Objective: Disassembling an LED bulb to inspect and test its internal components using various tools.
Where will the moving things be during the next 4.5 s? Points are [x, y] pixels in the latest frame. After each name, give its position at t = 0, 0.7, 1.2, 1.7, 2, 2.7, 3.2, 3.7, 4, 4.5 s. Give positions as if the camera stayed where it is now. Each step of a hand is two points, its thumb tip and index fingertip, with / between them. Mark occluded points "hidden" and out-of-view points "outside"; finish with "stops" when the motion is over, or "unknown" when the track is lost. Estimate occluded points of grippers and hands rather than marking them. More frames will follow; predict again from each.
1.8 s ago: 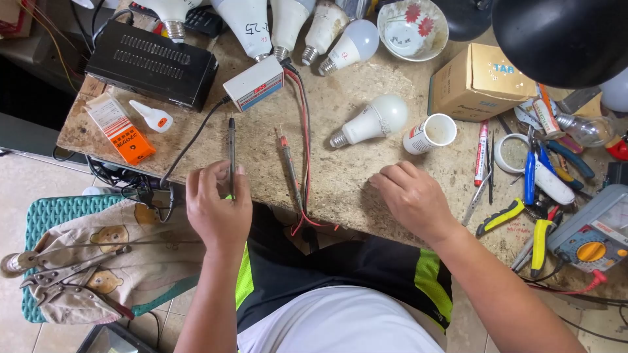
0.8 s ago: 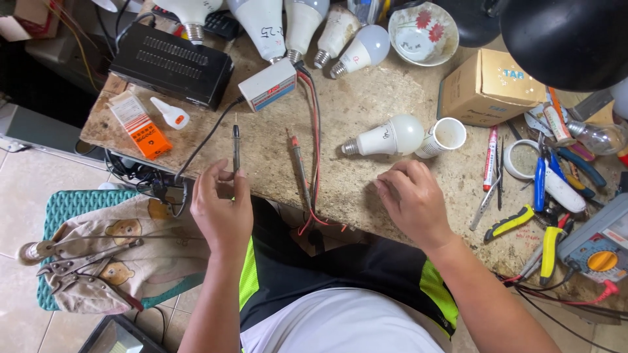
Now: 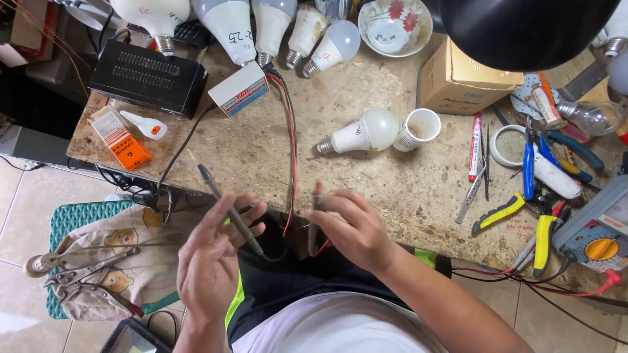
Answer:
black test probe: [230, 209] [324, 206] [321, 202] stops
gray test probe with red tip: [315, 218] [417, 191] [412, 193] stops
left hand: [222, 241]/[230, 198] [335, 204]/[333, 190] [331, 198]/[329, 188] stops
right hand: [317, 219]/[309, 210] [395, 189]/[397, 182] [388, 191]/[387, 185] stops

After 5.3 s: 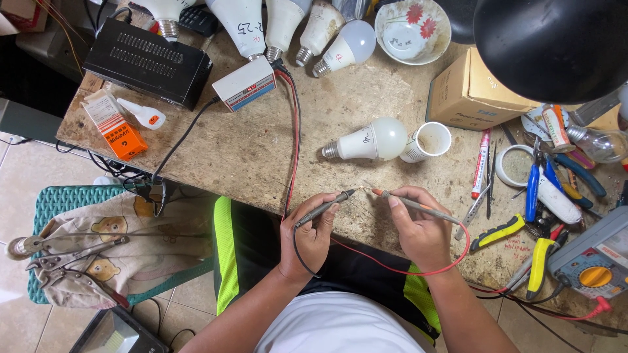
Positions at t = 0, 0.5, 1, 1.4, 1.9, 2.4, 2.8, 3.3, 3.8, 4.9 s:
black test probe: [323, 208] [323, 208] [310, 213] [254, 218] [231, 222] [225, 214] [201, 151] [210, 161] stops
gray test probe with red tip: [413, 204] [413, 204] [404, 217] [383, 238] [372, 274] [336, 251] [271, 163] [269, 173] stops
white LED bulb with handwriting: [368, 141] [368, 141] [368, 141] [368, 141] [368, 141] [368, 141] [368, 141] [368, 141] [368, 141] [372, 190]
white paper cup: [427, 142] [427, 142] [427, 142] [427, 142] [427, 142] [427, 142] [427, 142] [427, 142] [427, 142] [397, 141]
left hand: [336, 203]/[334, 198] [334, 204]/[333, 197] [325, 209]/[323, 203] [269, 210]/[267, 204] [242, 218]/[240, 209] [238, 211]/[230, 201] [201, 157]/[204, 143] [215, 172]/[218, 158] [394, 181]/[378, 134] [391, 207]/[358, 174]
right hand: [393, 200]/[392, 195] [393, 201]/[392, 195] [383, 204]/[372, 197] [370, 232]/[362, 231] [363, 266]/[356, 269] [323, 249]/[315, 238] [269, 171]/[256, 152] [369, 211]/[373, 197] [481, 175]/[538, 122] [391, 163]/[413, 116]

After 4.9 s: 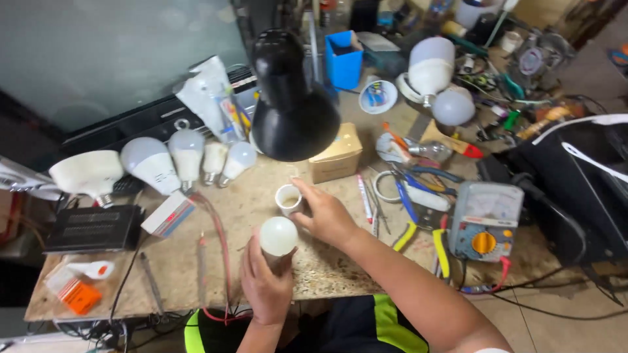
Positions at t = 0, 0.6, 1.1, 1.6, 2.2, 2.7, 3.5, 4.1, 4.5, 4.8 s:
white LED bulb with handwriting: [278, 243] [297, 240] [300, 239] [300, 240] [299, 238] [301, 235] [299, 242] stops
flat metal pry tool: hidden hidden hidden hidden [369, 157] [373, 148] [343, 239] [336, 247] [317, 254] [310, 256]
small cardboard box: [335, 154] [335, 154] [335, 154] [329, 155] [317, 151] stops
left hand: [297, 251]/[256, 234] [307, 254]/[283, 226] [313, 253]/[282, 223] [313, 254]/[283, 224] [311, 252]/[282, 222] [307, 253]/[284, 222] [305, 258]/[281, 234] stops
right hand: [292, 217]/[292, 179] [407, 197]/[410, 192] [370, 156]/[367, 123] [337, 170]/[350, 131] [371, 164]/[375, 160] [376, 155]/[377, 149] [343, 239]/[332, 230] [320, 256]/[312, 246] [297, 251]/[295, 249] [293, 252]/[286, 251]

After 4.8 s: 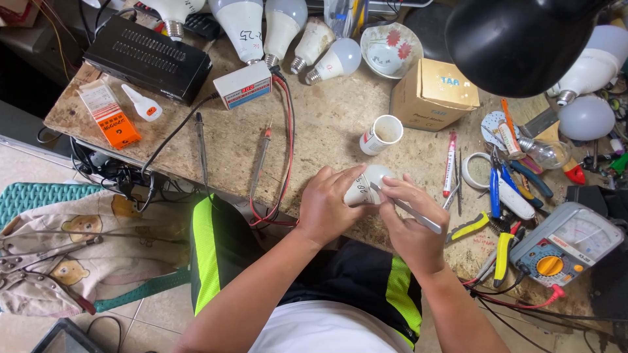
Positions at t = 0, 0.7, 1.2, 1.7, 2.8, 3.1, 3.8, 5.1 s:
flat metal pry tool: [405, 208] [406, 210] [403, 201] [403, 200] [410, 207] [408, 203] [414, 225] [417, 215]
left hand: [377, 205]/[365, 166] [375, 207]/[362, 165] [384, 205]/[363, 157] [380, 199]/[362, 158] [378, 203]/[363, 157] [377, 201]/[363, 157] [390, 213]/[370, 170] [378, 210]/[371, 170]
right hand: [383, 195]/[379, 192] [382, 197]/[378, 196] [380, 186]/[382, 188] [383, 182]/[378, 185] [387, 190]/[383, 192] [386, 185]/[382, 187] [395, 205]/[396, 206] [393, 202]/[391, 204]

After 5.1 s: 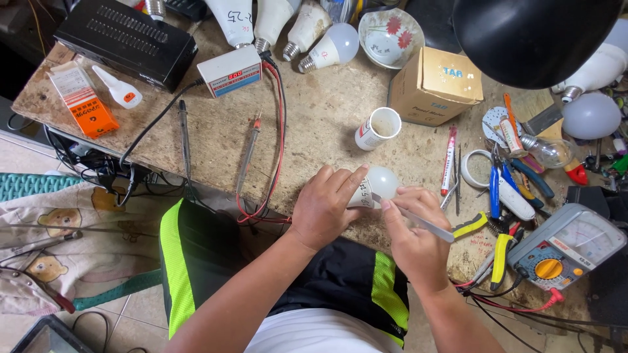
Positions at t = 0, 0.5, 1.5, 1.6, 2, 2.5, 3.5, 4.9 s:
white LED bulb with handwriting: [369, 188] [370, 191] [367, 188] [368, 187] [367, 185] [371, 188] [377, 200] [356, 168]
flat metal pry tool: [413, 217] [411, 210] [398, 212] [412, 209] [414, 223] [438, 214] [430, 184] [430, 184]
left hand: [372, 210]/[365, 167] [369, 212]/[367, 166] [371, 216]/[366, 163] [376, 214]/[363, 160] [386, 210]/[358, 159] [386, 215]/[365, 161] [377, 228]/[372, 177] [376, 188]/[340, 146]
right hand: [388, 202]/[386, 204] [382, 195]/[382, 201] [378, 199]/[378, 200] [384, 196]/[384, 200] [385, 207]/[385, 209] [406, 198]/[400, 205] [379, 228]/[379, 179] [443, 179]/[450, 167]

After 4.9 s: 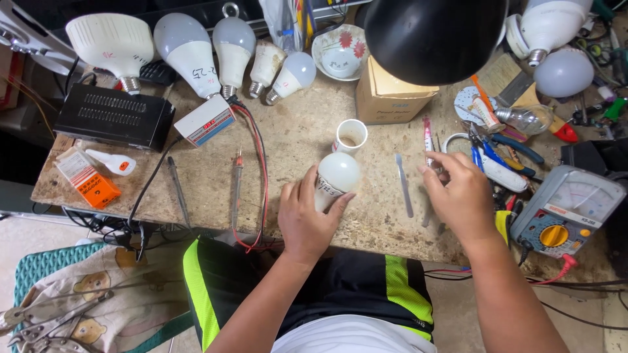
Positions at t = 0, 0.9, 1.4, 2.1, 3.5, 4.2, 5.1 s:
white LED bulb with handwriting: [334, 180] [332, 198] [333, 196] [331, 198] [330, 199] [325, 198] [332, 207]
flat metal pry tool: [404, 184] [404, 180] [394, 180] [377, 186] [347, 201] [341, 203] [427, 173]
left hand: [355, 195]/[315, 163] [345, 198]/[342, 164] [351, 209]/[343, 162] [348, 204]/[342, 165] [344, 208]/[339, 168] [339, 205]/[333, 166] [338, 200]/[339, 172]
right hand: [423, 170]/[427, 156] [399, 187]/[395, 172] [394, 183]/[395, 179] [376, 192]/[365, 185] [357, 205]/[360, 210] [350, 206]/[354, 204] [409, 179]/[416, 161]

